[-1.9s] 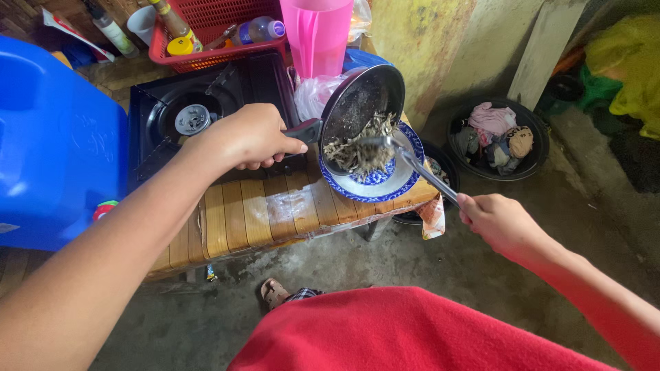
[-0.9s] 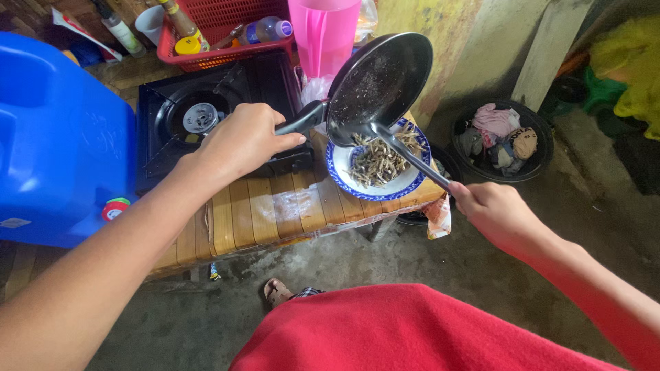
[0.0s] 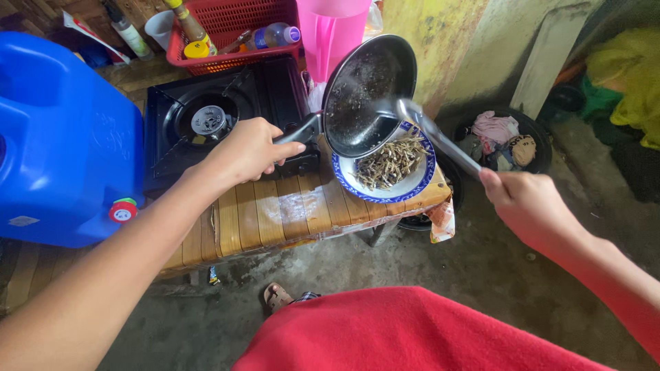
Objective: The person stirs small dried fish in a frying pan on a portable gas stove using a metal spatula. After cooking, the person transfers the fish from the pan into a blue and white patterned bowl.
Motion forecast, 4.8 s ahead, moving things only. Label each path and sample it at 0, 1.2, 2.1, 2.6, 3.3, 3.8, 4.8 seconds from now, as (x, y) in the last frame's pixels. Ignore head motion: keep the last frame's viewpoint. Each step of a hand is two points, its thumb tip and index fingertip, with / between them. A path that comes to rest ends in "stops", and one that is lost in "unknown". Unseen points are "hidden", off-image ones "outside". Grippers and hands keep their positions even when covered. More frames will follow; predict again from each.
black frying pan: (368, 97) (364, 89) (371, 80) (365, 72) (198, 84) (196, 89) (212, 94)
long metal spoon spatula: (439, 138) (430, 101) (433, 147) (457, 154) (326, 72) (262, 87) (247, 62)
left hand: (302, 149)/(279, 164) (300, 148)/(277, 164) (298, 147)/(278, 155) (302, 150)/(281, 170) (204, 164)/(190, 181) (168, 166)/(164, 188) (175, 168)/(165, 179)
right hand: (485, 176)/(500, 201) (474, 153)/(480, 192) (471, 181)/(486, 203) (504, 195)/(517, 223) (357, 108)/(373, 131) (268, 105)/(291, 105) (254, 62)/(250, 81)

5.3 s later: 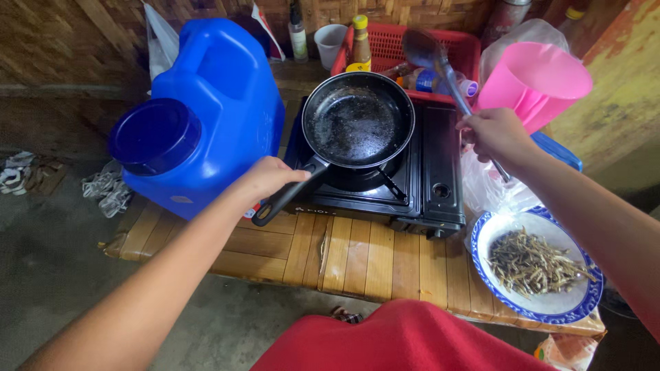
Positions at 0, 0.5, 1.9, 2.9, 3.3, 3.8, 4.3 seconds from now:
long metal spoon spatula: (458, 98) (475, 118) (436, 91) (485, 105) stops
blue and white patterned bowl: (535, 265) (535, 265) (535, 265) (535, 265) (552, 270) (601, 258) (577, 265)
pile of small dried fish: (533, 263) (533, 263) (533, 263) (533, 263) (553, 271) (598, 262) (576, 269)
left hand: (307, 177)/(292, 185) (312, 127)/(300, 136) (310, 191)/(312, 204) (404, 224)/(405, 227) (483, 255)/(475, 249) (517, 240)/(510, 240) (508, 247)/(487, 250)
right hand: (466, 122)/(459, 130) (491, 158)/(486, 158) (477, 103)/(466, 104) (516, 196)/(509, 199) (607, 277)/(598, 267) (652, 261)/(636, 242) (627, 265)/(609, 249)

